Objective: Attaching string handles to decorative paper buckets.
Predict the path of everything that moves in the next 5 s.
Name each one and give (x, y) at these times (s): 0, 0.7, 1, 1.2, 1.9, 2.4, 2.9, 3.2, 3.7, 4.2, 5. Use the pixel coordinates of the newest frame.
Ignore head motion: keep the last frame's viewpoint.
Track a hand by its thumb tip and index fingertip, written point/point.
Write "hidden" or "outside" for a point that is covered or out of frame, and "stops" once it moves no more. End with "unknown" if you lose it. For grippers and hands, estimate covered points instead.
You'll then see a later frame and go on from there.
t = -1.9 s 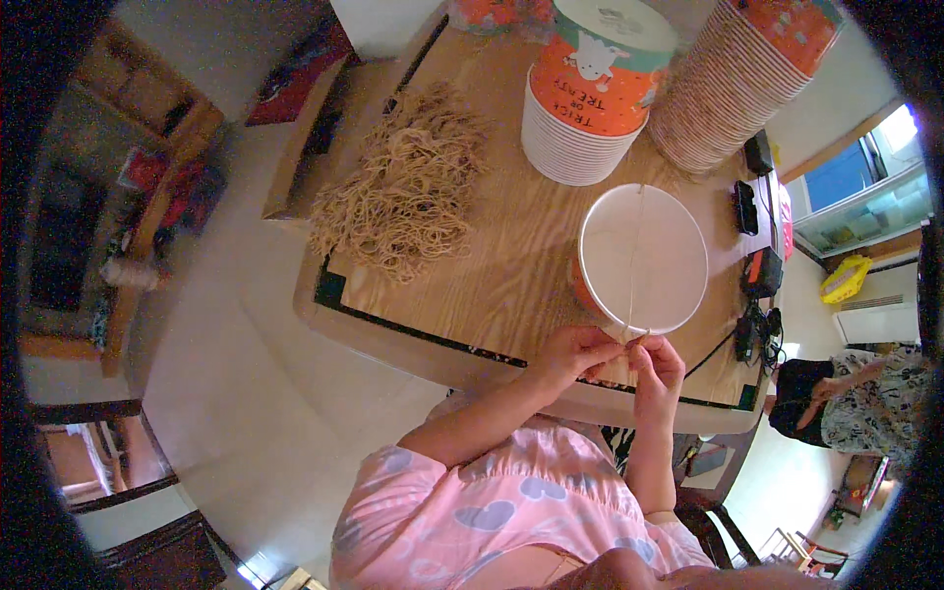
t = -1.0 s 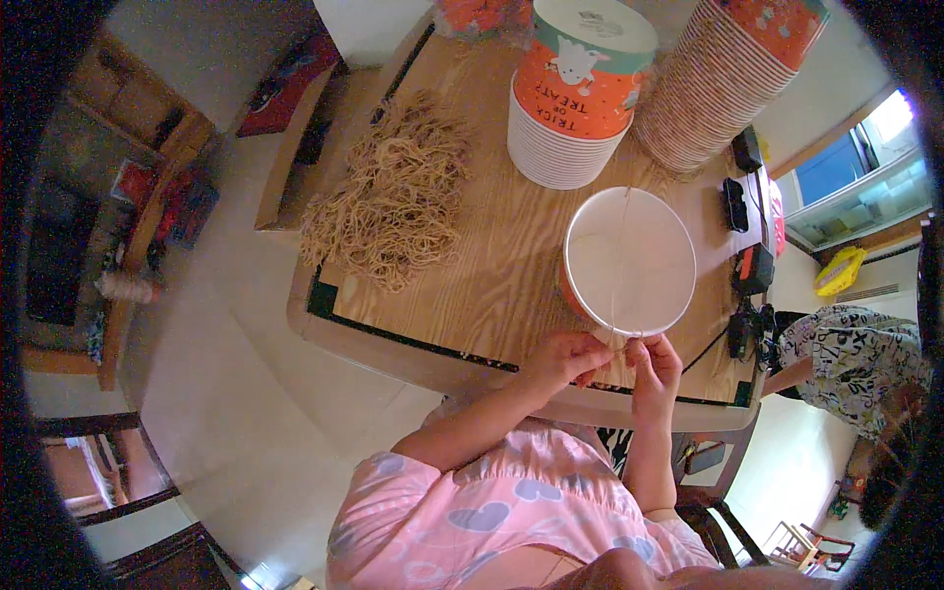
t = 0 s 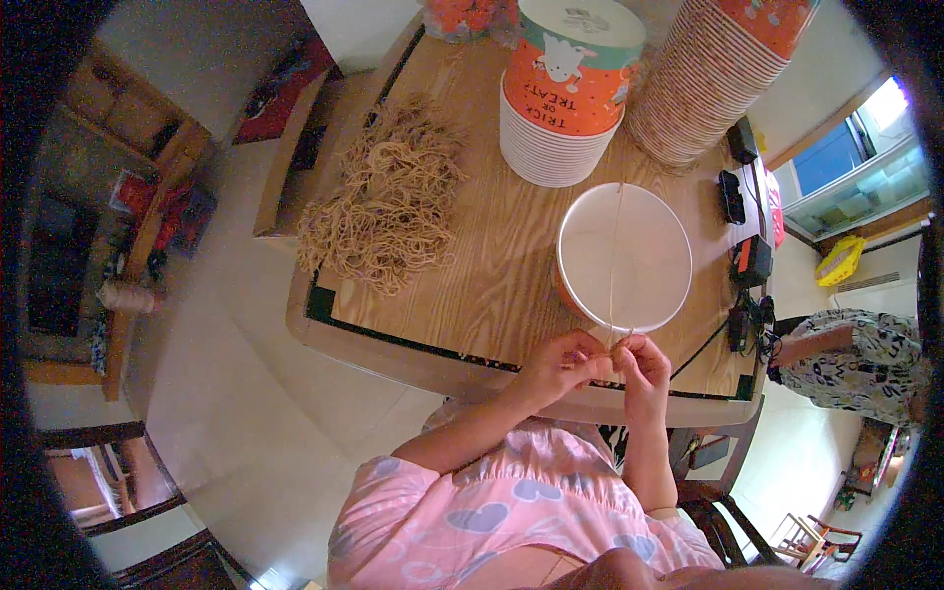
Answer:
orange Halloween paper bucket: (624, 258) (624, 258) (624, 258) (624, 258) (637, 271) (647, 274) (654, 281) stops
twine string handle: (612, 288) (614, 288) (617, 290) (618, 294) (634, 302) (667, 306) (664, 312) stops
left hand: (600, 362)/(600, 356) (596, 361)/(592, 362) (605, 360)/(607, 355) (607, 370)/(610, 364) (613, 342)/(618, 354) (605, 333)/(607, 343) (607, 350)/(609, 352) (610, 358)/(609, 357) (606, 355)/(609, 359) (606, 362)/(607, 358) (610, 373)/(607, 366)
right hand: (621, 349)/(617, 352) (613, 357)/(611, 358) (607, 360)/(610, 357) (637, 358)/(641, 359) (621, 364)/(621, 363) (654, 367)/(649, 367) (632, 368)/(630, 366) (627, 372)/(629, 370) stops

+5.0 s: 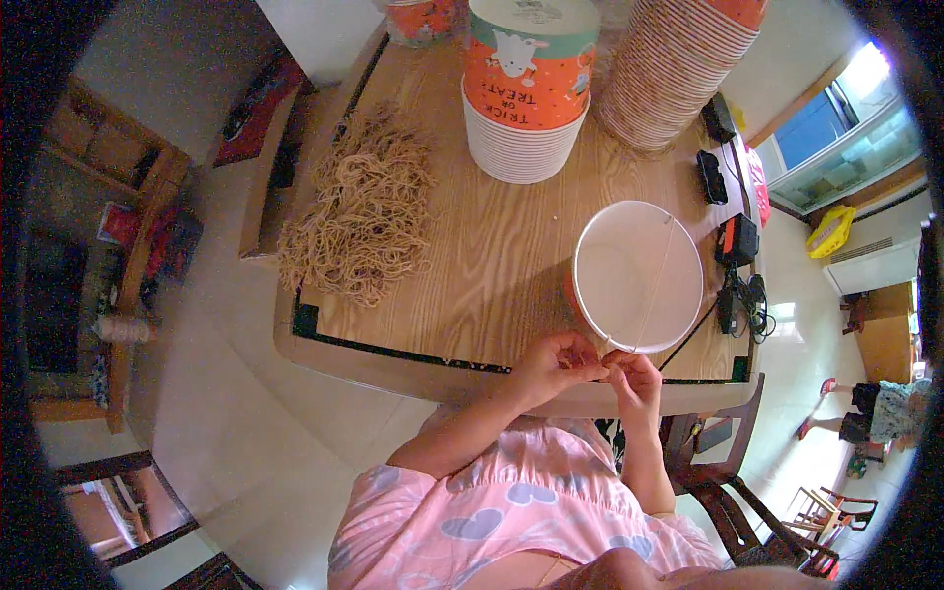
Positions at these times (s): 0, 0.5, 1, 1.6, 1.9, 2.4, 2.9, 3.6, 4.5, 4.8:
orange Halloween paper bucket: (637, 277) (637, 277) (637, 278) (636, 273) (637, 273) (635, 274) (636, 273) (617, 263) (624, 258) (624, 257)
twine string handle: (647, 307) (646, 304) (647, 306) (643, 302) (644, 304) (641, 303) (661, 302) (652, 294) (659, 287) (658, 287)
left hand: (598, 367)/(594, 360) (597, 366)/(597, 360) (600, 366)/(599, 360) (605, 353)/(608, 359) (603, 356)/(601, 363) (597, 345)/(599, 351) (596, 345)/(594, 343) (587, 344)/(590, 333) (588, 346)/(601, 329) (607, 327)/(621, 309)
right hand: (610, 368)/(610, 364) (607, 375)/(608, 368) (607, 375)/(607, 368) (613, 371)/(615, 367) (606, 371)/(611, 364) (615, 372)/(620, 370) (630, 369)/(633, 370) (605, 354)/(610, 339) (611, 342)/(614, 340) (619, 349)/(626, 347)

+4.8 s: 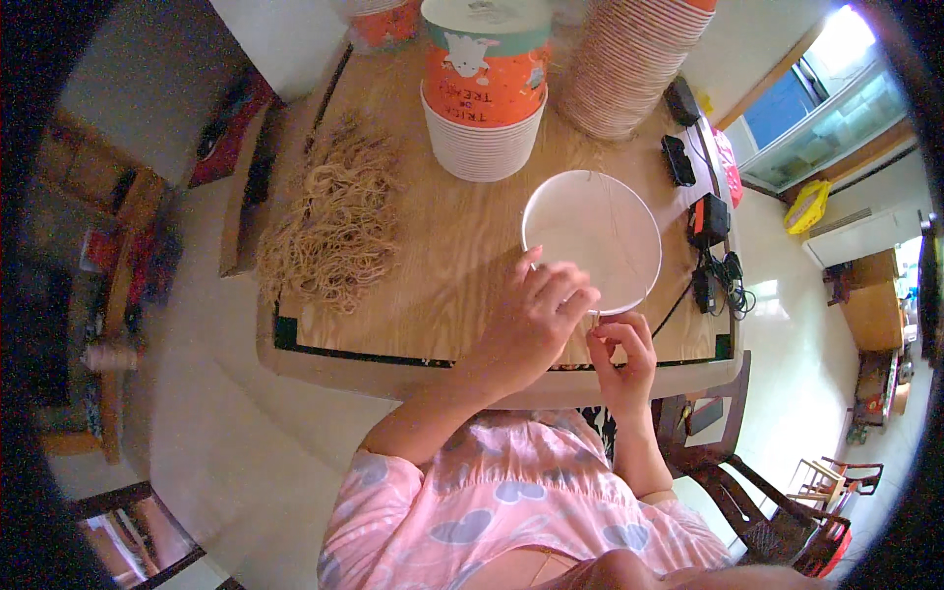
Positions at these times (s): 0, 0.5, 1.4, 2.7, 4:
orange Halloween paper bucket: (592, 243) (592, 248) (589, 246) (599, 232) (541, 234)
twine string handle: (628, 270) (632, 274) (629, 278) (633, 257) (577, 246)
left hand: (578, 314)/(591, 294) (583, 339)/(584, 325) (587, 328)/(590, 327) (569, 311)/(573, 288) (578, 302)/(574, 294)
right hand: (594, 335)/(601, 332) (594, 341)/(595, 336) (595, 350)/(598, 348) (597, 316)/(603, 311) (593, 313)/(595, 305)

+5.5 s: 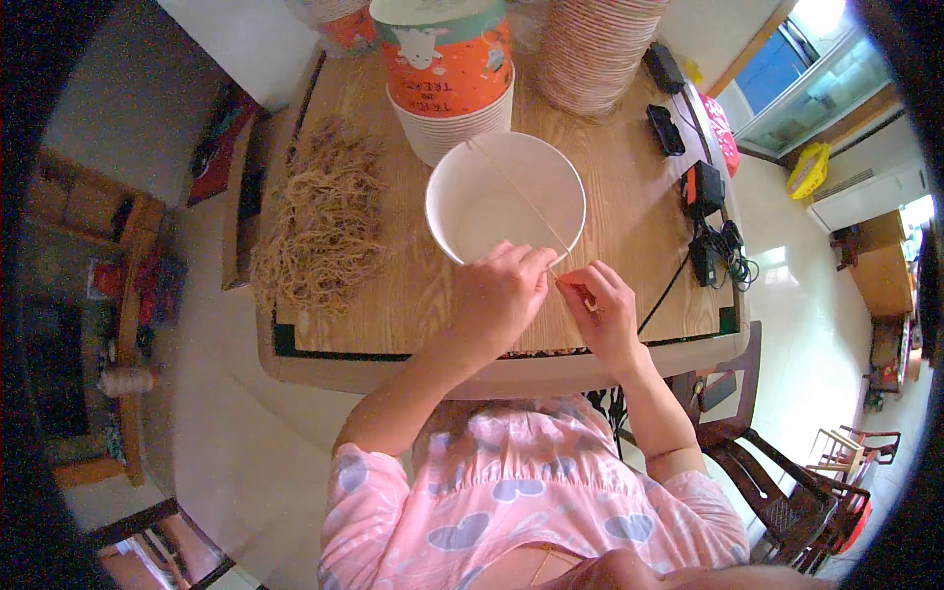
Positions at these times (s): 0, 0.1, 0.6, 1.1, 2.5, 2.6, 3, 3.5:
orange Halloween paper bucket: (504, 204) (506, 203) (504, 208) (502, 212) (548, 266) (548, 245) (712, 36) hidden
twine string handle: (538, 215) (539, 215) (538, 218) (535, 221) (596, 195) (608, 199) (797, 139) hidden
left hand: (541, 277)/(546, 257) (542, 277)/(546, 257) (551, 277)/(546, 267) (553, 275)/(545, 273) (468, 265)/(475, 224) (477, 266)/(489, 227) (516, 232)/(497, 189) (525, 235)/(527, 224)
right hand: (565, 290)/(569, 286) (565, 289)/(570, 284) (563, 290)/(566, 283) (565, 287)/(568, 280) (624, 187)/(619, 176) (628, 197)/(613, 170) (833, 104)/(835, 71) unknown

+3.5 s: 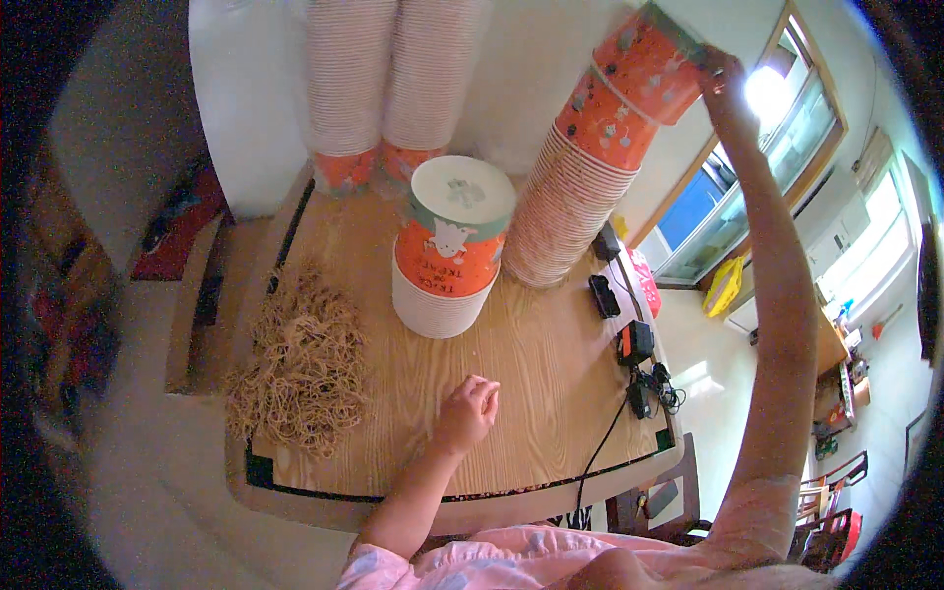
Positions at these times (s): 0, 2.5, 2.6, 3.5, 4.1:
orange Halloween paper bucket: (651, 66) (609, 109) stops
left hand: (492, 396)/(494, 387) outside/(425, 585) outside (449, 579)/(452, 572) (446, 534)/(443, 535)
right hand: (700, 71)/(701, 50) (580, 539)/(569, 541) (580, 547)/(570, 548) (548, 539)/(535, 540) (560, 505)/(553, 504)

